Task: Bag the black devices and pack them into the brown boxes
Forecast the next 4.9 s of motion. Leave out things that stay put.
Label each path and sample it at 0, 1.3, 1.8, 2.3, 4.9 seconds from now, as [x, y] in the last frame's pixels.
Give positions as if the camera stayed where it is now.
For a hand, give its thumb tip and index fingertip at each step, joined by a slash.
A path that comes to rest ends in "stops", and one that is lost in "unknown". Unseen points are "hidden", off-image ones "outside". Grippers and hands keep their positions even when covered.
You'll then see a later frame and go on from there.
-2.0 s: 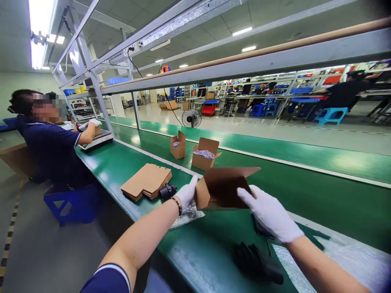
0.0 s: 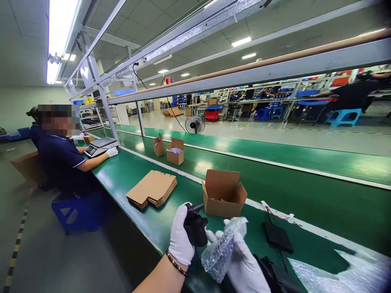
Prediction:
brown cardboard box: [224, 195] [224, 195] [224, 195] [214, 194] [203, 163]
black pump: [195, 226] [211, 234] [203, 221] [224, 189] hidden
black controller in bubble bag: [222, 249] hidden [216, 225] [232, 186] [203, 161]
left hand: [183, 206]/[188, 206] [218, 237]/[212, 218] [207, 221]/[207, 208] [217, 197]/[218, 194] [165, 231]/[152, 192]

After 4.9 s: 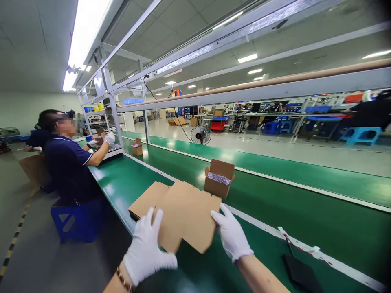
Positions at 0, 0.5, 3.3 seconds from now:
brown cardboard box: [186, 216] outside [230, 219]
left hand: [170, 256]/[156, 207] outside [158, 219]/[151, 197]
right hand: [218, 210]/[218, 201] [250, 275]/[271, 245] [247, 213]/[257, 207]

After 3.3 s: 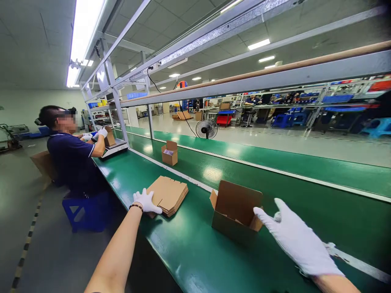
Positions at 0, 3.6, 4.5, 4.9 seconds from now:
brown cardboard box: [236, 212] [248, 207] stops
brown cardboard box: [165, 192] [231, 239] [217, 218] [217, 218]
right hand: [255, 206]/[266, 200] [247, 226]/[239, 222] [268, 279]/[250, 250] [301, 240]/[298, 232]

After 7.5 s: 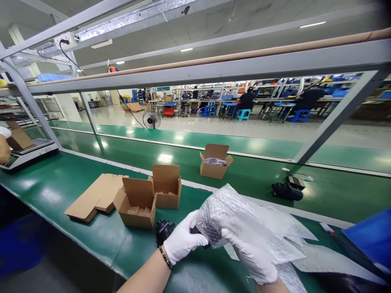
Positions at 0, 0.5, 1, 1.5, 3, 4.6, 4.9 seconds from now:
flat black controller with wires: [203, 232] [190, 225] [194, 222] [186, 222] [180, 253] [168, 279] [177, 281]
bubble wrap bag: hidden [199, 203] [201, 215] [193, 217] [190, 248] [176, 279] [184, 279]
black pump: [164, 231] [164, 231] [164, 231] [164, 231] [164, 231] [164, 231] [142, 248]
left hand: [213, 243]/[205, 211] [195, 228]/[186, 223] [189, 220]/[183, 214] [186, 218]/[178, 224] [187, 229]/[186, 235] unknown

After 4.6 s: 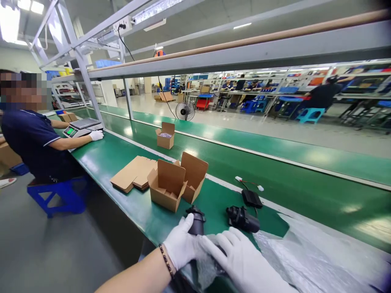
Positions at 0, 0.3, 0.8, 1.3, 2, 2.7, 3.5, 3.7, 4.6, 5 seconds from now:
brown cardboard box: [167, 187] [167, 187] [167, 187] [167, 187] [167, 187] [167, 187] [167, 187] [167, 187] [171, 193] [170, 200]
flat black controller with wires: [208, 259] [222, 272] [285, 259] hidden hidden [151, 223] [52, 180] [86, 167] [112, 182] [142, 188]
bubble wrap bag: [208, 262] [222, 275] [285, 259] hidden hidden [151, 223] [52, 180] [86, 167] [112, 182] [142, 188]
black pump: [195, 221] [201, 221] [213, 236] [208, 219] [208, 226] [190, 224] [162, 202] [156, 174] hidden hidden
right hand: [222, 255]/[204, 240] [236, 270]/[214, 256] [256, 236]/[254, 219] [209, 246]/[240, 221] [218, 233]/[227, 213] [190, 241]/[199, 210] [167, 209]/[176, 191] [161, 180]/[167, 166] [191, 206]/[182, 207] [190, 219]/[177, 207]

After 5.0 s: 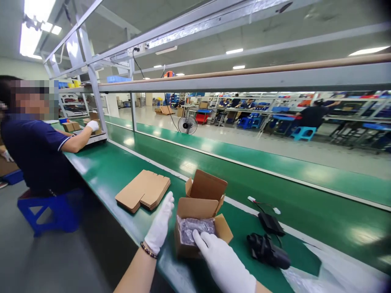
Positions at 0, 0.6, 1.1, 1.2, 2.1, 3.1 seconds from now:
brown cardboard box: [208, 187] [180, 169] [187, 181] stops
brown cardboard box: [199, 230] [233, 172] [252, 154] stops
flat black controller with wires: [197, 230] [236, 167] [252, 153] stops
bubble wrap bag: [197, 230] [236, 167] [252, 153] stops
flat black controller with wires: [271, 224] [271, 224] [271, 224] [272, 219] [249, 239] [239, 220]
left hand: [172, 205]/[173, 192] [172, 182]/[171, 184] [180, 190]/[178, 180] [231, 214]/[228, 206] [248, 250]/[244, 244] [250, 225]/[244, 229]
right hand: [211, 249]/[193, 232] [232, 191]/[225, 185] [251, 186]/[257, 188] [256, 199]/[270, 203] [308, 214]/[294, 221] [282, 272]/[267, 248]

